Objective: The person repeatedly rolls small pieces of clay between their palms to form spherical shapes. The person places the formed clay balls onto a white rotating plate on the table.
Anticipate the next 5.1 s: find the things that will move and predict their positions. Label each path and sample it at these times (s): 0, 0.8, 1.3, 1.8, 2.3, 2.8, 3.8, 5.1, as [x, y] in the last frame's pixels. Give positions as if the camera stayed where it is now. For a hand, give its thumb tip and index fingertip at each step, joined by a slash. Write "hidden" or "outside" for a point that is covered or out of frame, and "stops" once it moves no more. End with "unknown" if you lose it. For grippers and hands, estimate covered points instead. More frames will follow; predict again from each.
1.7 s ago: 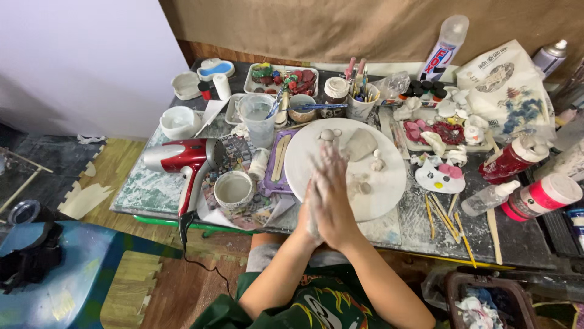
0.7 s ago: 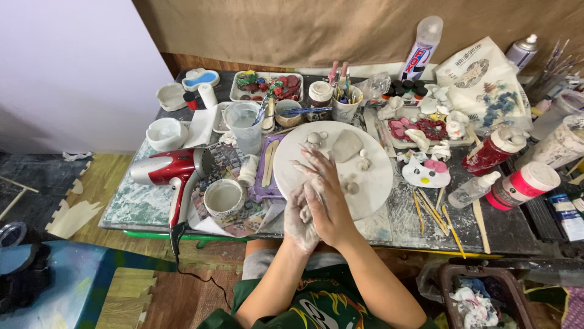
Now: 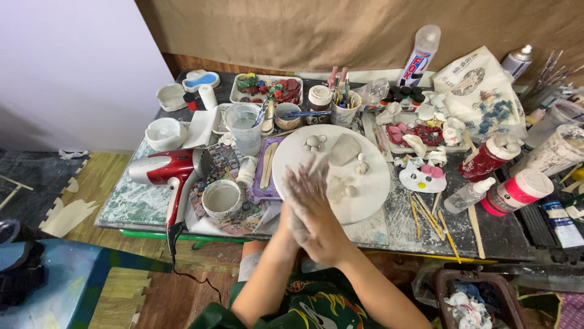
left hand: [298, 181]/[314, 161] [312, 192]/[324, 177] [296, 219]/[306, 191] [291, 223]/[309, 181] [290, 190]/[322, 167] [308, 189]/[330, 164] [305, 181]/[319, 164] [316, 189]/[330, 170]
right hand: [301, 221]/[293, 179] [302, 215]/[303, 172] [305, 237]/[291, 185] [298, 234]/[300, 183] [324, 203]/[337, 166] [313, 225]/[309, 178] [317, 211]/[314, 195] [330, 195]/[335, 159]

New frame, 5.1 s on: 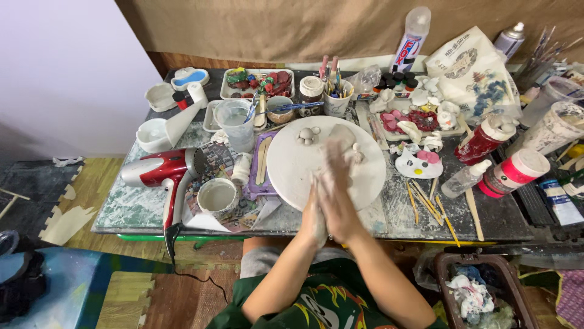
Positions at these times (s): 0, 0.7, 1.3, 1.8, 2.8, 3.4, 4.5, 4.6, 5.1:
left hand: [307, 179]/[321, 159] [307, 177]/[312, 158] [312, 176]/[321, 163] [305, 177]/[320, 162] [293, 171]/[306, 147] [303, 179]/[316, 164] [288, 181]/[321, 166] [283, 181]/[314, 162] [274, 172]/[299, 148]
right hand: [320, 185]/[324, 147] [306, 209]/[290, 170] [319, 191]/[321, 143] [302, 195]/[312, 150] [303, 211]/[302, 164] [304, 207]/[300, 155] [306, 202]/[304, 172] [311, 194]/[307, 168] [311, 193]/[302, 171]

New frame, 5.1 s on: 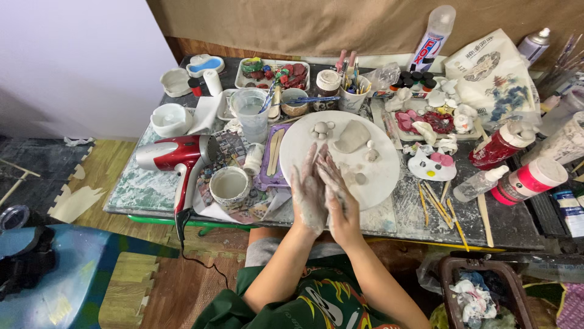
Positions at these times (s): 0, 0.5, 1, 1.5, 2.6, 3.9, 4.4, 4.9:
small gray clay ball: hidden [305, 195] [295, 186] [267, 190] [221, 198] hidden [282, 199] hidden
left hand: [293, 168]/[317, 145] [289, 165]/[299, 147] [279, 161]/[289, 146] [246, 165]/[252, 149] [196, 179]/[193, 159] [235, 175]/[235, 154] [269, 176]/[261, 153] [290, 177]/[301, 160]
right hand: [328, 191]/[320, 168] [326, 194]/[326, 158] [302, 221]/[317, 179] [293, 206]/[293, 166] [235, 226]/[216, 194] [266, 233]/[262, 193] [304, 185]/[313, 151] [306, 193]/[296, 162]

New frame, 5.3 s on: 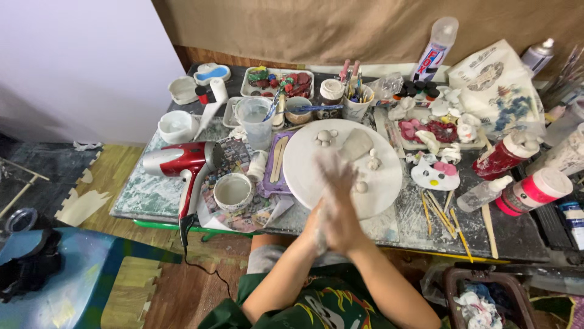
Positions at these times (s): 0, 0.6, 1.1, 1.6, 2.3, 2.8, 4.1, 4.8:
left hand: [320, 191]/[326, 177] [330, 189]/[338, 174] [315, 185]/[336, 169] [341, 204]/[353, 181] [311, 184]/[344, 172] [302, 178]/[331, 159] [331, 203]/[341, 181] [337, 208]/[343, 186]
right hand: [322, 204]/[316, 166] [336, 210]/[328, 171] [336, 230]/[327, 183] [344, 229]/[340, 186] [325, 225]/[323, 190] [333, 212]/[343, 177] [325, 220]/[319, 178] [339, 210]/[322, 182]

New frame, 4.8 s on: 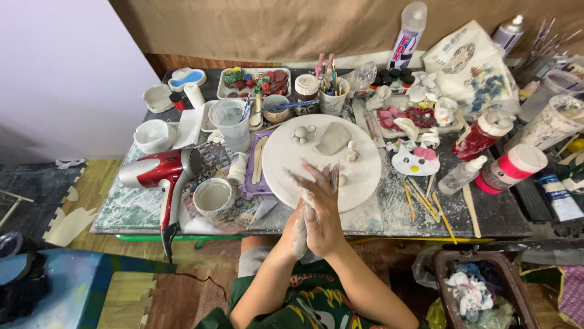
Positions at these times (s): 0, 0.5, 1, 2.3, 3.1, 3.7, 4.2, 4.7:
left hand: [312, 204]/[318, 180] [302, 201]/[322, 185] [309, 204]/[325, 194] [298, 193]/[291, 164] [277, 197]/[303, 167] [292, 193]/[313, 182] [286, 187]/[304, 167] [279, 183]/[302, 166]
right hand: [307, 206]/[291, 179] [313, 206]/[296, 179] [331, 186]/[316, 161] [337, 196]/[333, 168] [301, 198]/[309, 162] [294, 213]/[288, 169] [292, 214]/[281, 180] [285, 234]/[283, 181]

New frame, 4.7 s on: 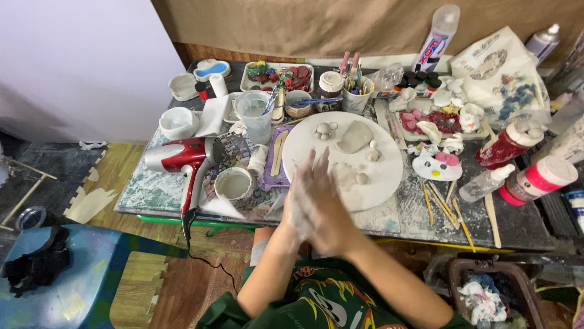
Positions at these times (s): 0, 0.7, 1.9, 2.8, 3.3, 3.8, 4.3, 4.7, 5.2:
left hand: [298, 177]/[320, 162] [327, 189]/[339, 175] [327, 182]/[308, 171] [299, 176]/[321, 158] [321, 184]/[332, 164] [318, 180]/[328, 165] [310, 168]/[335, 160] [275, 171]/[303, 145] [296, 178]/[302, 151]
right hand: [304, 227]/[304, 174] [329, 220]/[333, 168] [313, 206]/[318, 160] [320, 201]/[324, 167] [335, 187]/[336, 142] [317, 196]/[312, 156] [323, 208]/[307, 171] [317, 202]/[319, 156] [335, 196]/[329, 164]

